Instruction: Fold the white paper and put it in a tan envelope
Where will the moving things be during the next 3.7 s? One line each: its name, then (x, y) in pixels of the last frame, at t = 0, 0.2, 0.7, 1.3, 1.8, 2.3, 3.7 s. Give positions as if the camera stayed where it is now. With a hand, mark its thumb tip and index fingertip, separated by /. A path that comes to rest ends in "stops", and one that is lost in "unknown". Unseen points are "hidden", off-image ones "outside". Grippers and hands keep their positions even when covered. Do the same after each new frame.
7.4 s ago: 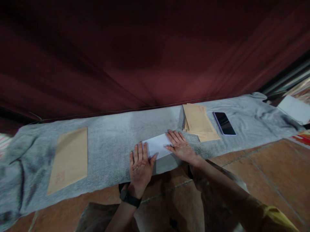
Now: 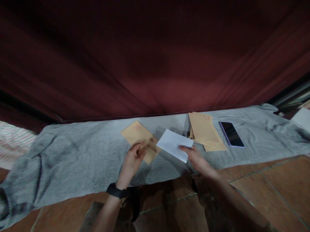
folded white paper: (175, 145) (174, 147) (174, 149) (171, 156) (170, 157) (171, 158) (173, 151)
left hand: (147, 149)/(146, 144) (150, 157)/(150, 150) (149, 158)/(150, 153) (150, 156)/(150, 154) (153, 154)/(153, 153) stops
right hand: (179, 147)/(179, 145) (179, 149)/(178, 148) (179, 152)/(176, 152) (177, 158)/(175, 161) (175, 159)/(171, 159) (174, 160)/(172, 159) (178, 154)/(178, 157)

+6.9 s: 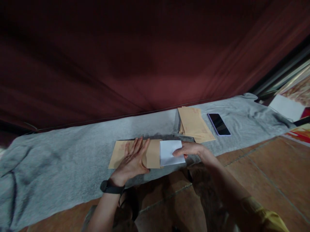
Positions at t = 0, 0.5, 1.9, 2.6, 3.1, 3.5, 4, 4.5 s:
folded white paper: (169, 153) (162, 148) hidden hidden hidden hidden hidden hidden
tan envelope: (136, 154) (136, 153) (142, 153) (141, 152) (141, 152) (144, 135) (147, 136) (147, 136)
left hand: (145, 169)/(148, 142) (148, 164)/(147, 137) (154, 164)/(153, 138) (151, 162)/(157, 145) (154, 160)/(167, 151) (143, 156)/(157, 147) (152, 156)/(151, 146) (151, 160)/(154, 154)
right hand: (175, 156)/(177, 155) (166, 150)/(165, 150) (164, 149)/(163, 152) (165, 149)/(165, 154) (165, 138)/(163, 140) (165, 139)/(166, 142) (163, 148)/(166, 149) (167, 148)/(167, 150)

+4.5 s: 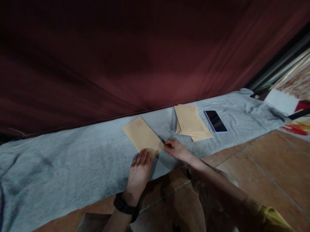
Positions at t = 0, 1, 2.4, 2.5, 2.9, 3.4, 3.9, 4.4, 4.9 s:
left hand: (148, 161)/(151, 154) (143, 164)/(148, 157) (143, 160)/(145, 158) (143, 160)/(145, 158) (142, 159)/(143, 159) (142, 159)/(141, 161) stops
right hand: (165, 148)/(164, 149) (160, 155)/(157, 154) (158, 150)/(159, 150) (158, 150)/(159, 150) (158, 150)/(159, 149) (159, 149)/(160, 148) (159, 148)/(161, 148) (162, 145)/(162, 146) (150, 173)/(145, 165)

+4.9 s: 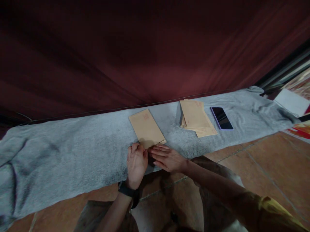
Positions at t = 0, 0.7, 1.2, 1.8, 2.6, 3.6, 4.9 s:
left hand: (144, 150)/(145, 153) (145, 151)/(144, 152) (142, 152)/(142, 152) (165, 163)/(153, 149) (167, 164)/(151, 150) (163, 164)/(146, 153) (153, 160)/(150, 151)
right hand: (154, 164)/(149, 156) (157, 161)/(152, 150) (157, 160)/(152, 150) (160, 159)/(152, 150) (162, 158)/(159, 144) (165, 155)/(163, 141) (162, 157)/(158, 144)

